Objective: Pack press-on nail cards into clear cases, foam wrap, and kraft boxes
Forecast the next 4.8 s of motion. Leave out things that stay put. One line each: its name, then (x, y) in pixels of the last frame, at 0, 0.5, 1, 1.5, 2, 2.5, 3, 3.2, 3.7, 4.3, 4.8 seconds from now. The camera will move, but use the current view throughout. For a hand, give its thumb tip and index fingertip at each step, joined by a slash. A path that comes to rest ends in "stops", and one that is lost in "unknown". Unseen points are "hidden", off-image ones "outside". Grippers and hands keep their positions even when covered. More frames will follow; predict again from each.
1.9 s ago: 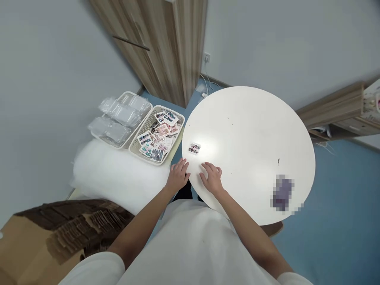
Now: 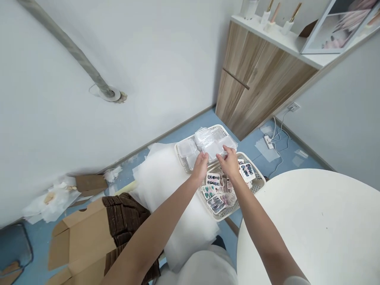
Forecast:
clear hinged plastic case: hidden (219, 160) (257, 250) outside outside outside outside outside outside outside outside
left hand: (206, 153)/(206, 153) (207, 161)/(211, 159) (244, 251)/(243, 226) outside outside outside outside outside outside outside outside
right hand: (218, 154)/(223, 146) (226, 166)/(229, 160) (266, 275)/(269, 260) outside outside outside outside outside outside outside outside

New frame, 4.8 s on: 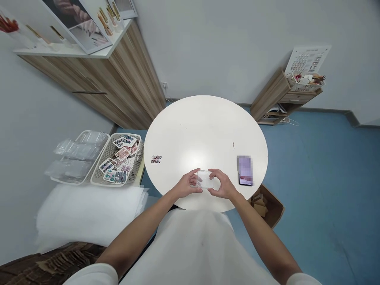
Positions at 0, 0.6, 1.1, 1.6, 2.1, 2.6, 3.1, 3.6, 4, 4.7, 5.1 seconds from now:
clear hinged plastic case: (205, 179) (205, 178) (203, 177) (202, 173) (202, 169) (203, 170) (203, 169) stops
left hand: (202, 192)/(200, 169) (205, 190)/(202, 167) (202, 190)/(200, 168) (199, 188)/(197, 175) (200, 185)/(197, 174) (197, 184)/(196, 171) (198, 184)/(198, 171) (188, 181)/(187, 171) (154, 167)/(152, 157) (156, 165)/(155, 156) (161, 169)/(160, 157)
right hand: (211, 190)/(210, 179) (210, 189)/(210, 178) (208, 187)/(209, 176) (210, 164)/(207, 171) (208, 178)/(210, 170) (208, 184)/(209, 173) (208, 183)/(208, 172) (206, 180)/(205, 171) (168, 169)/(167, 160) (162, 166)/(163, 156) (167, 169)/(168, 157)

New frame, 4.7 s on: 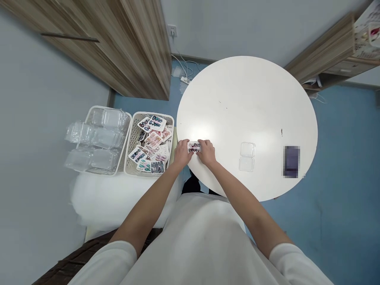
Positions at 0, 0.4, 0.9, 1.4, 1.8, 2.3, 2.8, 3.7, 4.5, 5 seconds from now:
press-on nail card with dark red nails: (194, 147) (204, 152) (246, 167) (247, 164) (248, 164) (248, 163) (252, 174) (269, 186) (273, 183) (271, 174)
clear hinged plastic case: (247, 157) (247, 157) (247, 157) (247, 157) (247, 157) (247, 157) (251, 167) (268, 176) (271, 182) (270, 173)
left hand: (192, 153)/(190, 142) (202, 158)/(199, 144) (238, 173)/(241, 159) (239, 171)/(242, 157) (240, 171)/(243, 157) (242, 172)/(239, 157) (247, 170)/(239, 166) (258, 185)/(251, 175) (260, 181)/(253, 173) (259, 175)/(248, 163)
right hand: (198, 153)/(198, 142) (208, 158)/(208, 144) (247, 173)/(250, 159) (247, 171)/(248, 158) (248, 171)/(249, 157) (250, 171)/(251, 157) (257, 179)/(257, 165) (281, 176)/(270, 165) (288, 179)/(276, 170) (278, 179)/(271, 167)

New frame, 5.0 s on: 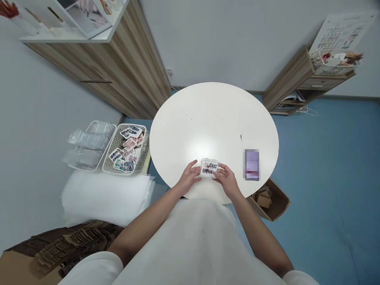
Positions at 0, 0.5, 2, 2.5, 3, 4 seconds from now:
press-on nail card with dark red nails: (209, 168) (203, 163) (162, 147) stops
clear hinged plastic case: (209, 168) (203, 163) (162, 147) stops
left hand: (200, 169)/(198, 162) (201, 169)/(200, 166) (157, 151)/(156, 147) (157, 154)/(153, 149) (150, 192)/(148, 188) (116, 197)/(119, 193)
right hand: (216, 173)/(217, 165) (209, 166)/(211, 157) (162, 150)/(167, 145) unknown

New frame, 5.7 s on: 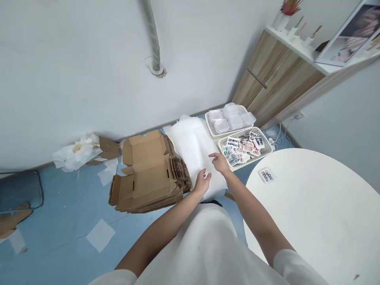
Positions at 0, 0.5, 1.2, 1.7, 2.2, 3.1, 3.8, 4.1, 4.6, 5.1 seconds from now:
press-on nail card with dark red nails: (267, 175) (267, 175) (267, 175) (267, 175) (267, 175) (264, 175) (283, 241) (279, 240) stops
clear hinged plastic case: (267, 175) (267, 175) (267, 175) (267, 175) (267, 175) (265, 175) (284, 240) (279, 240) stops
white foam wrap sheet: (201, 158) (227, 176) (283, 232) (290, 236) (288, 234) (291, 237) (291, 237) (291, 237) (287, 234) (291, 236)
left hand: (210, 173)/(206, 169) (220, 181)/(211, 170) (268, 219)/(273, 209) (273, 223)/(280, 215) (276, 233)/(282, 224) (260, 176)/(260, 168) (278, 241)/(285, 237) (278, 246)/(282, 239) (268, 251)/(273, 243) (263, 234)/(264, 238)
right hand: (216, 161)/(210, 156) (247, 186)/(243, 172) (295, 255)/(309, 251) (296, 258)/(309, 253) (292, 256)/(300, 248) (266, 185)/(270, 180) (289, 264)/(291, 251) (288, 266)/(288, 251) (272, 265)/(272, 259) (271, 272)/(279, 264)

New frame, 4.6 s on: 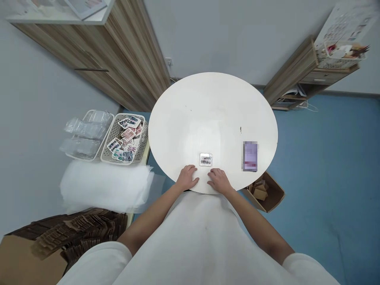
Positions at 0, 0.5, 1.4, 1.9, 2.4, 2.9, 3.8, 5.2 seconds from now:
clear hinged plastic case: (206, 160) (206, 160) (206, 160) (204, 168) (203, 167) (204, 162) (207, 163) (197, 162)
left hand: (199, 179)/(199, 170) (190, 174)/(194, 174) (195, 163)/(202, 161) (199, 176)/(201, 168) (197, 171)/(199, 167) (191, 158)/(190, 162) (198, 168)/(201, 160) (191, 168)/(183, 159)
right hand: (210, 181)/(209, 177) (209, 186)/(211, 176) (216, 168)/(211, 165) (207, 178)/(207, 170) (208, 169)/(208, 167) (213, 159)/(210, 159) (218, 167)/(219, 161) (206, 168)/(205, 161)

